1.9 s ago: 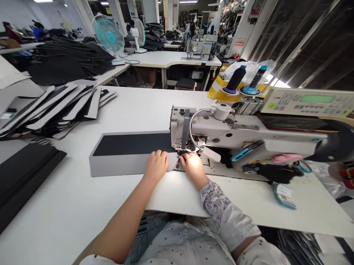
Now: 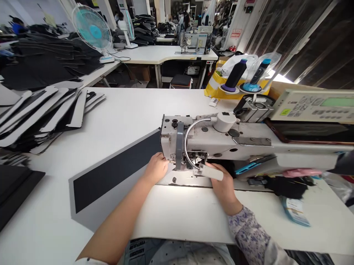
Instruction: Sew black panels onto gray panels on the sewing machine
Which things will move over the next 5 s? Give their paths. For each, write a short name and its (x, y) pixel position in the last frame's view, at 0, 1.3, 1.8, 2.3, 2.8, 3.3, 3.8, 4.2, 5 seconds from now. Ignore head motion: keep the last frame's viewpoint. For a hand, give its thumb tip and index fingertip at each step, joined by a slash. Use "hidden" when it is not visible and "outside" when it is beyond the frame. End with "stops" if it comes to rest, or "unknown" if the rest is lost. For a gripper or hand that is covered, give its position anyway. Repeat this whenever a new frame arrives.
gray and black fabric panel: (119, 180) outside (139, 226) (144, 210) (142, 220) (144, 213) (147, 185) (177, 180) (275, 243)
stack of blue and white labels: (295, 211) (295, 211) (295, 211) (295, 211) (295, 211) (295, 211) (295, 211) (294, 207) (247, 204)
black webbing loop: hidden (204, 183) (208, 184) (179, 170) (177, 168) (178, 166) hidden hidden hidden
left hand: (162, 163)/(167, 168) (169, 184)/(174, 175) (168, 173)/(170, 168) (167, 168)/(169, 164) (170, 177)/(174, 171) (171, 174)/(175, 170) (169, 163)/(169, 164) (187, 188)/(189, 181) (244, 200)/(238, 197)
right hand: (207, 173)/(202, 167) (204, 184)/(198, 179) (205, 182)/(200, 176) (185, 174)/(181, 171) (182, 172)/(177, 171) (185, 169)/(179, 165) unknown

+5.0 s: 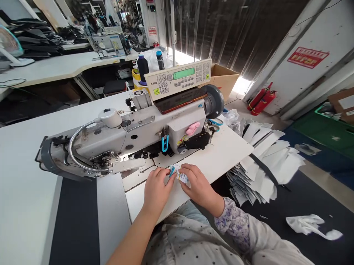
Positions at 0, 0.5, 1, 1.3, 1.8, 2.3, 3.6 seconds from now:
gray and black fabric panel: (91, 221) (91, 221) (91, 221) (91, 221) (91, 221) (91, 221) (39, 250)
stack of blue and white labels: (179, 174) (173, 174) (170, 175) (173, 176) (210, 155) (219, 150) (219, 150)
single blue and white label: hidden hidden hidden hidden (178, 171) (186, 164) (113, 186)
left hand: (173, 174)/(171, 174) (164, 179)/(166, 175) (163, 180)/(167, 179) (168, 182)/(171, 182) (176, 170)/(171, 166) (184, 164)/(180, 162) (112, 186)/(114, 190)
right hand: (183, 180)/(177, 170) (182, 179)/(172, 167) (179, 178)/(171, 166) (180, 172)/(172, 168) (208, 156)/(207, 152) (186, 167)/(186, 159) (123, 183)/(122, 184)

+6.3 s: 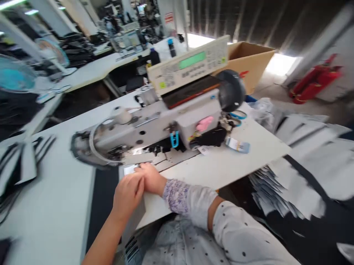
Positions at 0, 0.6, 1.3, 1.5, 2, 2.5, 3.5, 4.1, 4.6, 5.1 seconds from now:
gray and black fabric panel: (111, 202) (104, 206) (100, 209) (103, 207) (101, 206) (103, 196) (100, 192) (99, 191) (99, 179) (101, 168)
single blue and white label: (131, 170) (111, 182) (108, 190) (115, 183) (113, 179) hidden hidden hidden hidden hidden
black webbing loop: hidden hidden hidden hidden hidden hidden (113, 184) (119, 175) hidden hidden
left hand: (143, 179)/(146, 173) (127, 177)/(127, 177) (122, 180)/(127, 182) (124, 176)/(127, 183) (126, 176)/(127, 172) (126, 172)/(130, 173) (124, 180)/(130, 177) (127, 180)/(133, 173) (127, 186)/(130, 181) (126, 177)/(129, 173)
right hand: (137, 180)/(138, 174) (131, 177)/(133, 177) (131, 176)/(133, 177) (137, 174)/(137, 173) (134, 182)/(131, 178) (163, 157)/(160, 154) (134, 178)/(134, 177) (137, 169)/(137, 167) (136, 192)/(134, 188) (136, 177)/(135, 173)

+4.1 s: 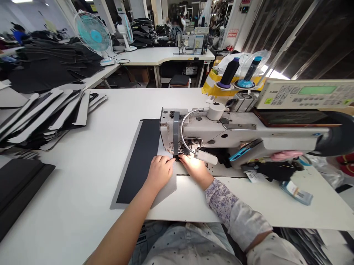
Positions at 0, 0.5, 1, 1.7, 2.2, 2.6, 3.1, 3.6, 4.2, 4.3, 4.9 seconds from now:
gray and black fabric panel: (146, 162) (148, 150) (150, 142) (148, 146) (133, 170) (134, 167) (136, 168) (136, 159) (137, 146) (136, 145) (125, 160)
black webbing loop: (177, 158) hidden hidden hidden (158, 144) stops
left hand: (170, 164)/(175, 160) (168, 169)/(171, 166) (167, 160)/(170, 158) (166, 161)/(170, 157) (170, 168)/(176, 165) (170, 169)/(176, 163) (173, 185)/(178, 173) (168, 175)/(176, 170) (166, 157)/(169, 157) stops
right hand: (182, 158)/(179, 156) (175, 179)/(173, 175) (176, 166)/(174, 161) (178, 164)/(177, 157) (174, 177)/(180, 183) (177, 179)/(182, 183) (181, 180)/(183, 185) (176, 177)/(175, 175) (177, 163)/(175, 159) (177, 163)/(175, 158) (175, 162)/(179, 162)

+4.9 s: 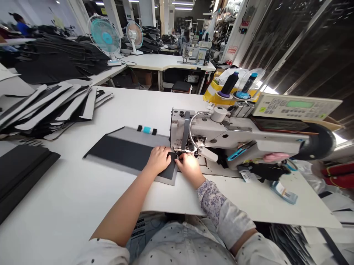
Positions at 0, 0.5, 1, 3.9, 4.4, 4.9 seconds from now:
gray and black fabric panel: (132, 153) (126, 168) (127, 161) (134, 192) (126, 198) (125, 202)
light gray fabric strip: hidden hidden hidden (156, 196) (157, 199) (157, 204)
left hand: (169, 156)/(170, 153) (172, 160)/(177, 157) (171, 160)/(178, 158) (139, 196)/(137, 202) (170, 151)/(170, 151) (171, 152)/(171, 152)
right hand: (177, 159)/(180, 160) (176, 161)/(177, 163) (176, 185)/(180, 162) (160, 195)/(155, 189) (159, 208)/(154, 200) (164, 215)/(162, 213)

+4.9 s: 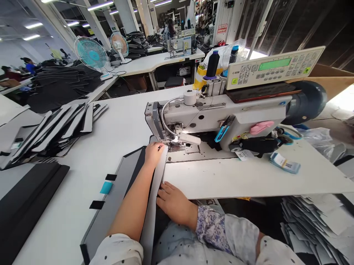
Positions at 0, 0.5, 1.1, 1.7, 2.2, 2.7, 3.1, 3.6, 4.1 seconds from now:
gray and black fabric panel: (123, 197) (127, 198) (133, 205) (135, 196) (138, 182) (142, 163) (144, 153) (147, 144) (146, 136)
light gray fabric strip: (154, 195) (157, 199) (164, 207) (162, 201) (162, 196) (164, 181) (164, 170) (165, 153) (165, 148)
left hand: (163, 146)/(164, 147) (164, 146)/(166, 146) (164, 156)/(170, 151) (163, 157)/(169, 153) (166, 159)/(168, 151) (165, 160)/(169, 153) (165, 158)/(169, 152) (162, 171)/(167, 165) (164, 158)/(168, 156)
right hand: (160, 204)/(159, 203) (163, 203)/(163, 203) (173, 201)/(171, 202) (171, 188)/(171, 190) (171, 178)/(170, 179) (173, 181)/(170, 181) (172, 194)/(170, 195) (169, 174)/(167, 174) (171, 160)/(168, 158)

